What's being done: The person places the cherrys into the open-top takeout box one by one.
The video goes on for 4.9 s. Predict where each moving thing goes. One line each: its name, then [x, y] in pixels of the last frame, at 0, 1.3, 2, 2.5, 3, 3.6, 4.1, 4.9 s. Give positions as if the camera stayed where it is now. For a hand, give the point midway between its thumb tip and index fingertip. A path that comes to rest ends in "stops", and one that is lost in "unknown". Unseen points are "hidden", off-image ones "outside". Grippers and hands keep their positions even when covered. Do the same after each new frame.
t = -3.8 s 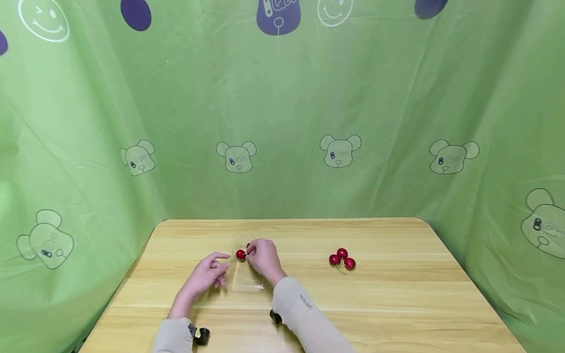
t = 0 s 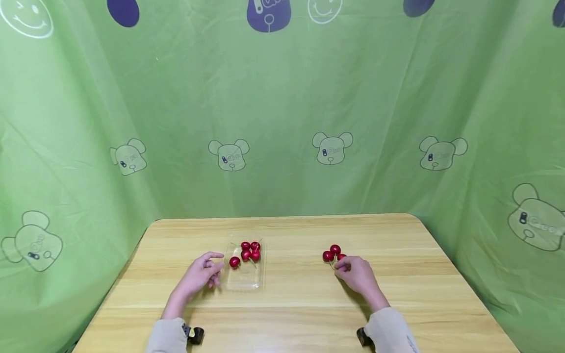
red cherry: [328, 256] [325, 256] [321, 256] [317, 250] [311, 246] [301, 245] [293, 245] [276, 244]
right hand: [348, 269] [342, 268] [341, 264] [338, 260] [333, 256] [324, 255] [316, 254] [300, 252]

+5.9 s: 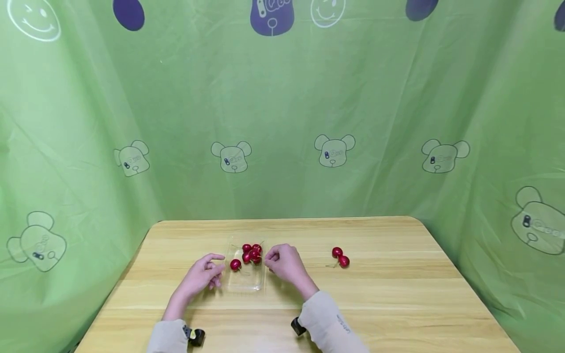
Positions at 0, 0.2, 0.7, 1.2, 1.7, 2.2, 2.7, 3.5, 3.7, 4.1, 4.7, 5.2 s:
red cherry: [253, 254] [252, 256] [248, 260] [247, 263] [246, 266] [246, 265] [247, 270] stops
right hand: [279, 261] [277, 263] [272, 263] [269, 263] [269, 263] [268, 262] [271, 260] [320, 253] [335, 258] [342, 264] stops

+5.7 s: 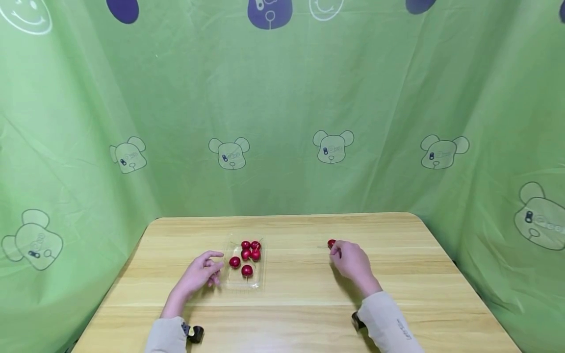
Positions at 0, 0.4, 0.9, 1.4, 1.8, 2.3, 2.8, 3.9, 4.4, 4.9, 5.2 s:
red cherry: hidden [329, 259] [318, 260] [306, 259] [295, 258] [278, 257] [264, 257] [254, 260] stops
right hand: [347, 255] [344, 250] [339, 246] [330, 246] [318, 246] [301, 246] [287, 246] [276, 252] stops

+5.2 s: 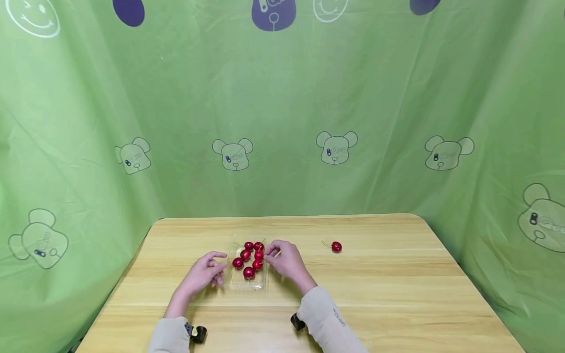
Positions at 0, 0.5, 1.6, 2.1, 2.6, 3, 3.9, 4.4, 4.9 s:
red cherry: [336, 246] [336, 246] [336, 246] [336, 246] hidden hidden hidden [320, 255] [317, 253]
right hand: [279, 255] [281, 256] [297, 253] [321, 240] [329, 244] [333, 248] [333, 241] [331, 239] [328, 239]

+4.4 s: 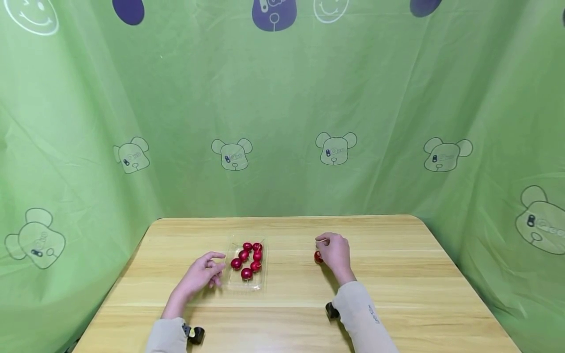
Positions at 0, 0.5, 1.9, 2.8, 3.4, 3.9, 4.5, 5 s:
red cherry: [319, 256] [315, 254] [302, 251] [265, 259] [258, 269] [257, 271] [257, 275] hidden
right hand: [330, 239] [327, 240] [317, 237] [281, 244] [272, 254] [271, 259] [270, 263] unknown

